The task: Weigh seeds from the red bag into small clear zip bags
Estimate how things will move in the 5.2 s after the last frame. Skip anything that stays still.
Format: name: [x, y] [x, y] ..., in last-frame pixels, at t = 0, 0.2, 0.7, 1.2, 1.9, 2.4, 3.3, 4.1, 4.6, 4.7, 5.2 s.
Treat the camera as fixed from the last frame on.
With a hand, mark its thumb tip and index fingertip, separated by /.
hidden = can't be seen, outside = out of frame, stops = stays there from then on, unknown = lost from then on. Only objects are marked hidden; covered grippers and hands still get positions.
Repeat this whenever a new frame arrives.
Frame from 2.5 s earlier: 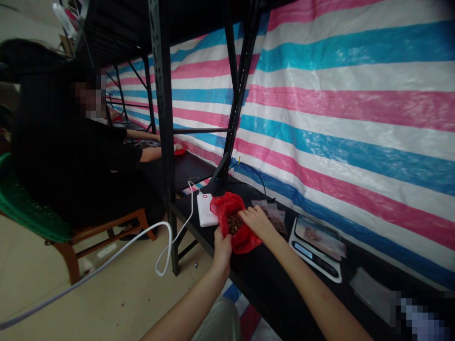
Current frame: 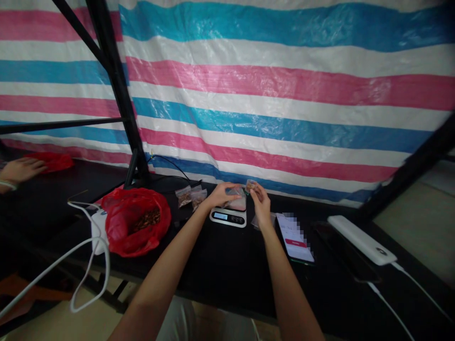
small clear plastic scoop: [252, 187] [247, 187] [244, 188] [242, 189] [253, 189] [239, 193] [156, 210] [154, 215] [147, 218] [147, 217] [153, 218]
small clear zip bag: [235, 197] [227, 195] [230, 196] [229, 196] [236, 193] [226, 196] stops
left hand: [241, 198]/[242, 187] [233, 193]/[235, 184] [236, 199]/[240, 188] [237, 197]/[240, 187] [241, 194]/[240, 180] [196, 231]/[202, 215] [127, 252]/[127, 239] [131, 238]/[128, 229] [133, 233]/[128, 224] [130, 234]/[127, 225] [132, 233]/[133, 226]
right hand: [252, 190]/[253, 183] [247, 193]/[252, 184] [244, 193]/[247, 184] [245, 192]/[248, 185] [256, 191]/[263, 183] [245, 194]/[246, 186] [163, 210]/[154, 209] [162, 216]/[152, 213] [153, 223]/[144, 219] [157, 219]/[148, 214] [158, 221]/[150, 218]

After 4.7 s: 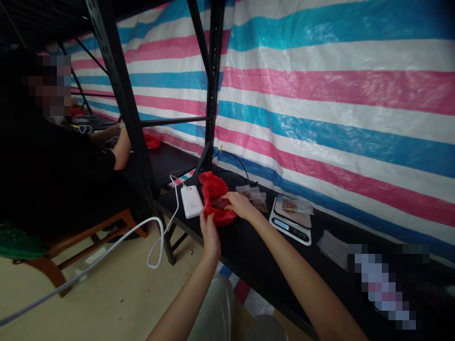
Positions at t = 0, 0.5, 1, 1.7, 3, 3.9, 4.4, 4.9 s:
small clear plastic scoop: [220, 203] [222, 204] [221, 202] [302, 207] [328, 211] [330, 211] [335, 212] [336, 214]
small clear zip bag: [296, 206] [296, 206] [296, 206] [296, 206] [305, 211] [312, 214] [312, 216] [298, 208]
left hand: [213, 212]/[209, 204] [216, 212]/[215, 207] [219, 220]/[202, 204] [207, 188]/[203, 192] [315, 219]/[316, 205] [322, 223]/[319, 211] [324, 223]/[324, 212] [304, 211]/[299, 191]
right hand: [227, 206]/[220, 200] [227, 208]/[220, 203] [226, 206]/[226, 195] [310, 213]/[308, 203] [333, 218]/[331, 210] [338, 217]/[339, 206] [345, 218]/[343, 207] [346, 218]/[348, 212]

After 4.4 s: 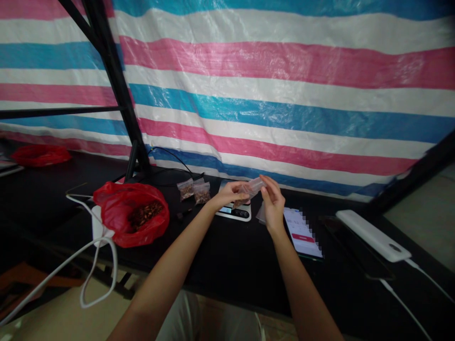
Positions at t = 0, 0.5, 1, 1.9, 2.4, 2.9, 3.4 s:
red plastic bag of seeds: [132, 213] [132, 213] [132, 213] [123, 214] [121, 215] [116, 213] [120, 210]
small clear plastic scoop: [257, 184] [263, 185] [240, 196] hidden hidden [147, 207] [176, 189]
small clear zip bag: [242, 194] [236, 189] [231, 191] stops
left hand: [250, 197]/[254, 186] [241, 190]/[235, 172] [165, 260]/[178, 258] [120, 241]/[109, 236] [142, 231]/[119, 226] [138, 232]/[111, 228] [138, 219]/[142, 217]
right hand: [264, 187]/[262, 177] [269, 187]/[271, 180] [240, 198]/[244, 195] [151, 202]/[149, 203] [146, 210]/[141, 213] [150, 215]/[140, 207] [180, 194]/[184, 180]

